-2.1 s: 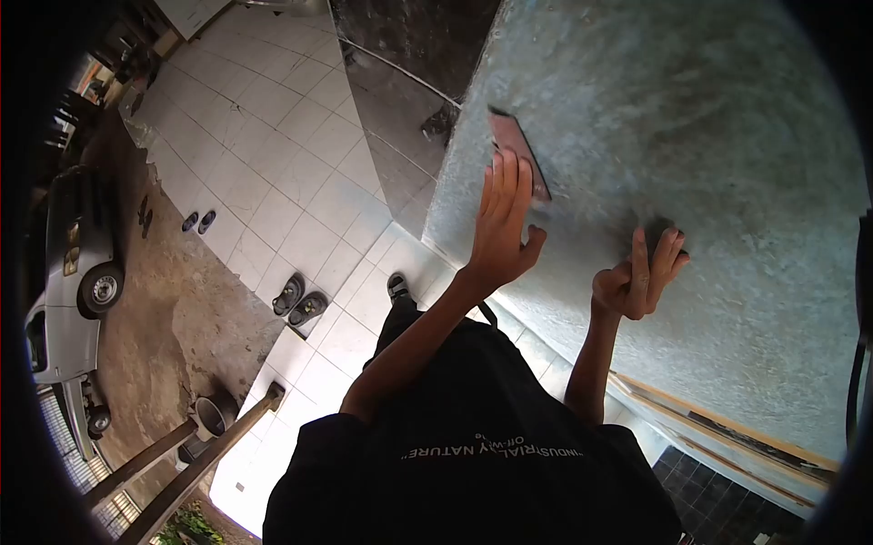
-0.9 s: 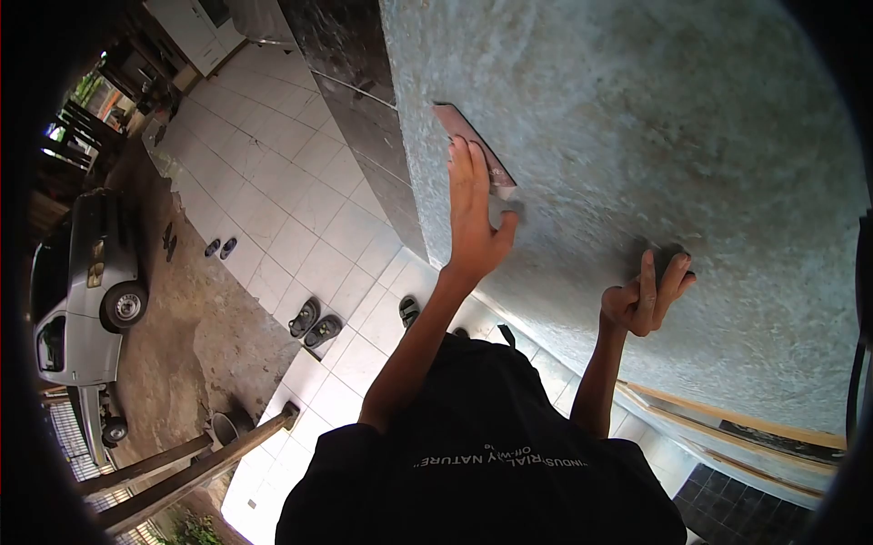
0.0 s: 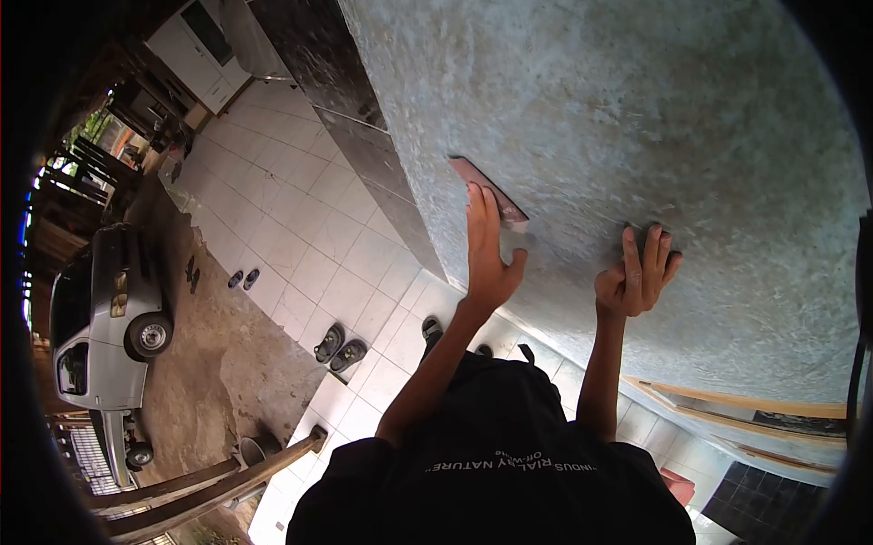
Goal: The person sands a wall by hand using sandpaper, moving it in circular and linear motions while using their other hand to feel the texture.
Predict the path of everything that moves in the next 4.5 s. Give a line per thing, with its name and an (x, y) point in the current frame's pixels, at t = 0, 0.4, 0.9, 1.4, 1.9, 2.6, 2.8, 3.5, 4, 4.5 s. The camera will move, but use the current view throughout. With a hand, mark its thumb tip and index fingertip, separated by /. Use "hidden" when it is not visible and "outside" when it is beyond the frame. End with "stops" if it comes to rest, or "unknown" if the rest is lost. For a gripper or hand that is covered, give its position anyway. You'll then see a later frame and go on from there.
folded reddish-brown sandpaper: (487, 189) (486, 187) (486, 182) (497, 199) (500, 204) (491, 187) (504, 194) (510, 191) (502, 190) (495, 175)
left hand: (512, 250)/(488, 193) (513, 246)/(488, 187) (515, 242)/(485, 183) (514, 261)/(496, 202) (517, 263)/(502, 206) (516, 248)/(491, 191) (526, 256)/(505, 198) (530, 255)/(508, 196) (523, 252)/(502, 191) (520, 239)/(498, 178)

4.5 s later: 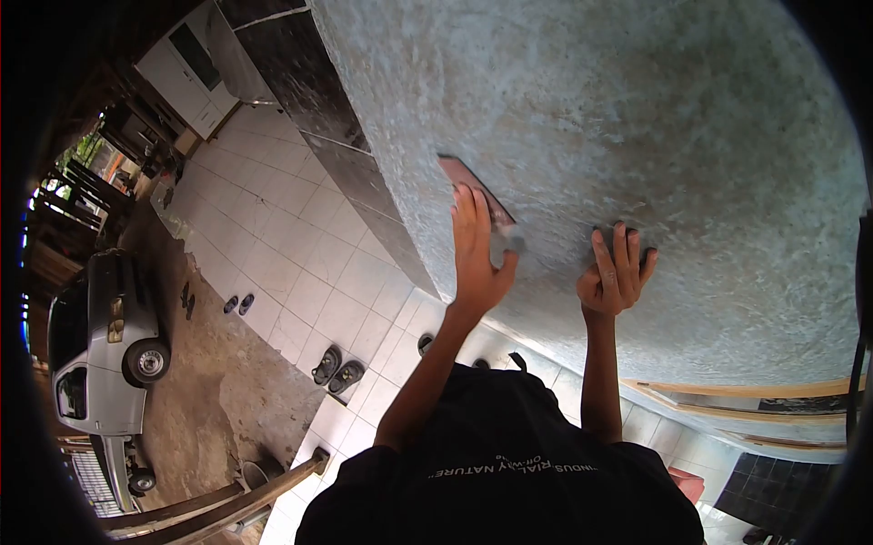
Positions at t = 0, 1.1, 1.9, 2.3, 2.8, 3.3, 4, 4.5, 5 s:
folded reddish-brown sandpaper: (475, 189) (459, 179) (436, 176) (447, 173) (455, 170) (468, 190) (467, 185) (460, 169) (461, 174)
left hand: (504, 250)/(477, 192) (489, 238)/(460, 179) (471, 228)/(433, 174) (479, 235)/(450, 178) (486, 235)/(459, 176) (491, 251)/(470, 195) (494, 244)/(469, 188) (484, 231)/(460, 175) (480, 242)/(464, 183)
right hand: (608, 261)/(593, 233) (609, 262)/(595, 234) (607, 259)/(594, 233) (563, 240)/(551, 220) (524, 223)/(523, 200) (522, 222)/(521, 199) (527, 221)/(521, 202) (527, 224)/(522, 207) (533, 230)/(522, 210)

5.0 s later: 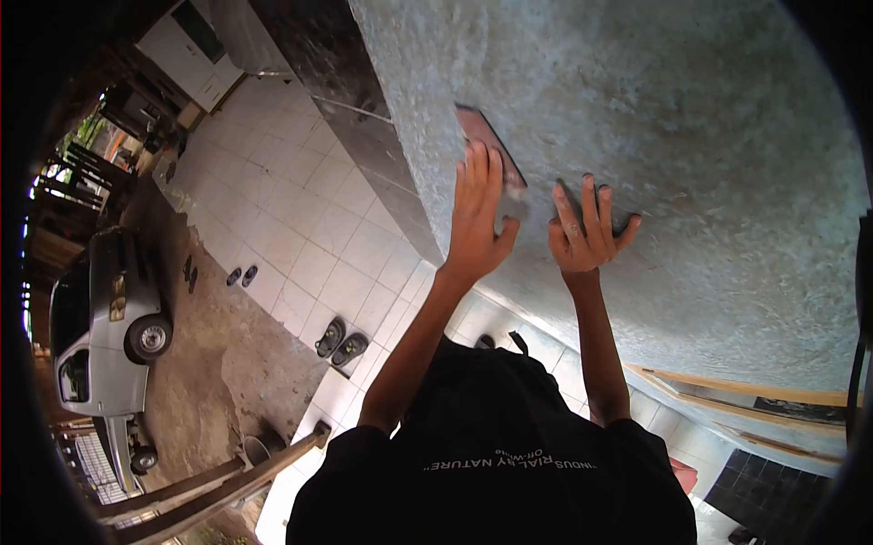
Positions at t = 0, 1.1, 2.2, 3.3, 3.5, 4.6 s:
folded reddish-brown sandpaper: (490, 146) (515, 89) (669, 107) (628, 165) (746, 210) (655, 163)
left hand: (505, 218)/(493, 155) (473, 202)/(454, 145) (505, 194)/(470, 134) (559, 208)/(489, 143) (557, 207)/(488, 144) (546, 183)/(465, 100)
right hand: (562, 209)/(553, 188) (525, 135)/(503, 94) (629, 140)/(661, 101) (632, 205)/(649, 177) (699, 220)/(740, 209) (661, 199)/(690, 179)

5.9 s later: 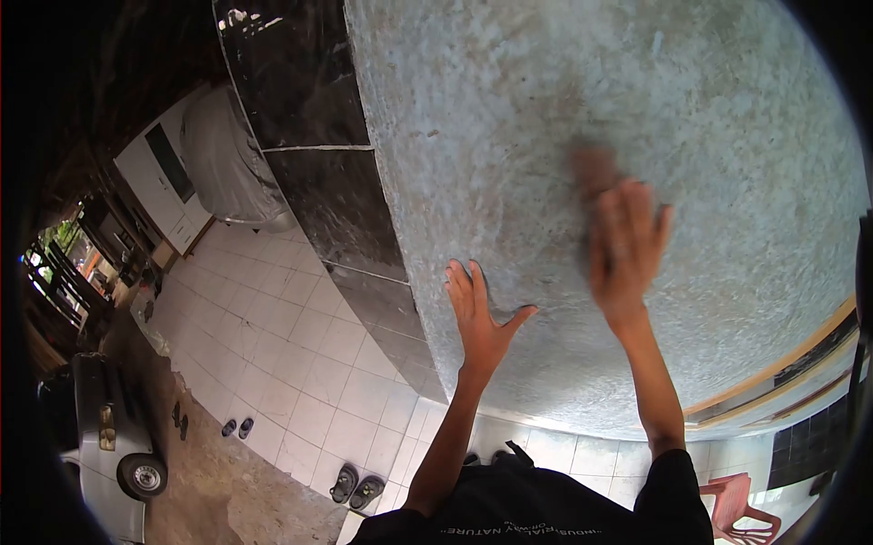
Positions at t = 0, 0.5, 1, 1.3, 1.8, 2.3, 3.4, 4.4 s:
folded reddish-brown sandpaper: (599, 184) (533, 186) (562, 104) (685, 20) (518, 66) outside outside outside
right hand: (606, 226)/(609, 189) (584, 216)/(571, 177) (620, 150)/(600, 97) (686, 79)/(705, 23) (596, 111)/(566, 53) (556, 37)/outside outside outside

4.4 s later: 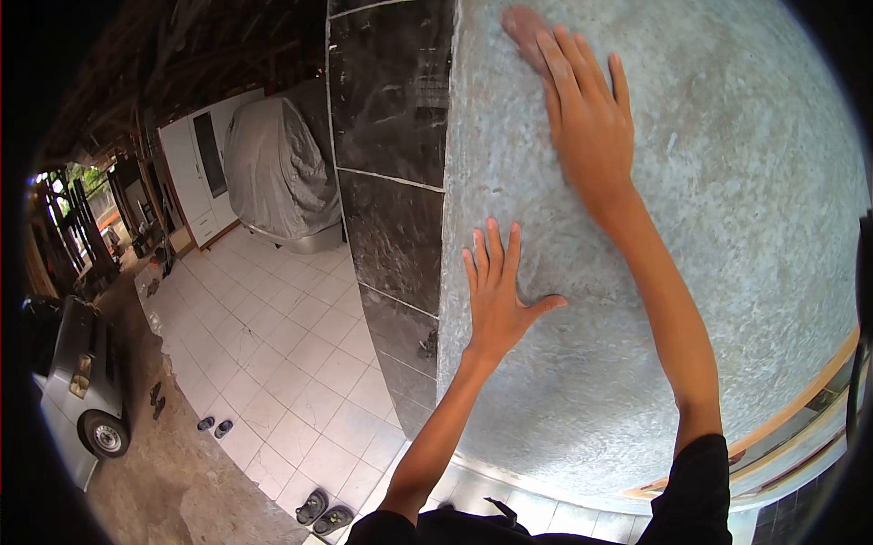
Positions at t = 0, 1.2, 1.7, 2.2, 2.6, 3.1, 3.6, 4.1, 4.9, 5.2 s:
folded reddish-brown sandpaper: (532, 42) (525, 87) (522, 68) (532, 49) (538, 69) (538, 55) (528, 50) (546, 41) (500, 210) (505, 226)
right hand: (553, 82)/(546, 40) (537, 124)/(537, 82) (535, 109)/(535, 72) (550, 91)/(549, 51) (550, 106)/(549, 64) (554, 99)/(548, 57) (549, 97)/(543, 50) (562, 88)/(556, 46) (540, 246)/(506, 218) (544, 257)/(512, 228)

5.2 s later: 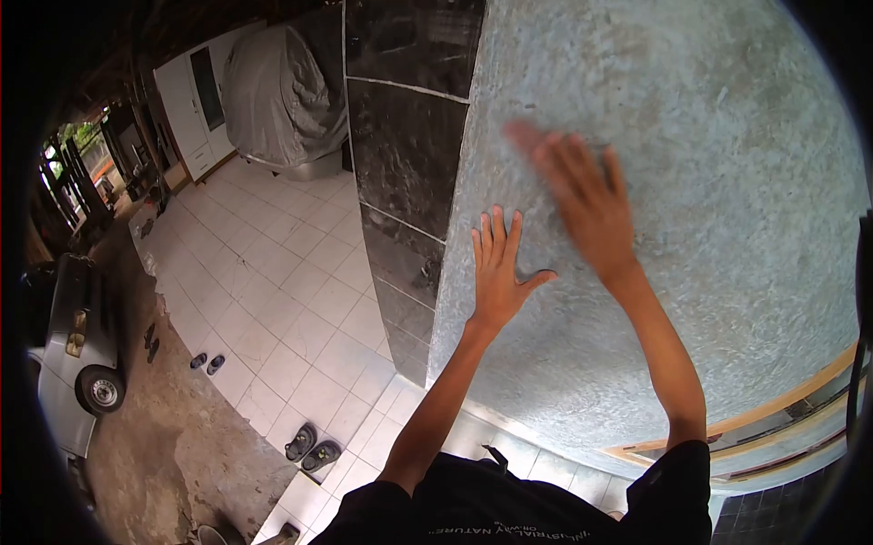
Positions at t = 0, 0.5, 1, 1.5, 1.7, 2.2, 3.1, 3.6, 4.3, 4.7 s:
folded reddish-brown sandpaper: (533, 147) (513, 177) (512, 197) (496, 227) (520, 185) (537, 206) (561, 240) (663, 240) (654, 222) (648, 223)
right hand: (571, 187)/(543, 150) (550, 210)/(520, 177) (552, 226)/(528, 196) (535, 243)/(504, 219) (552, 221)/(528, 190) unknown

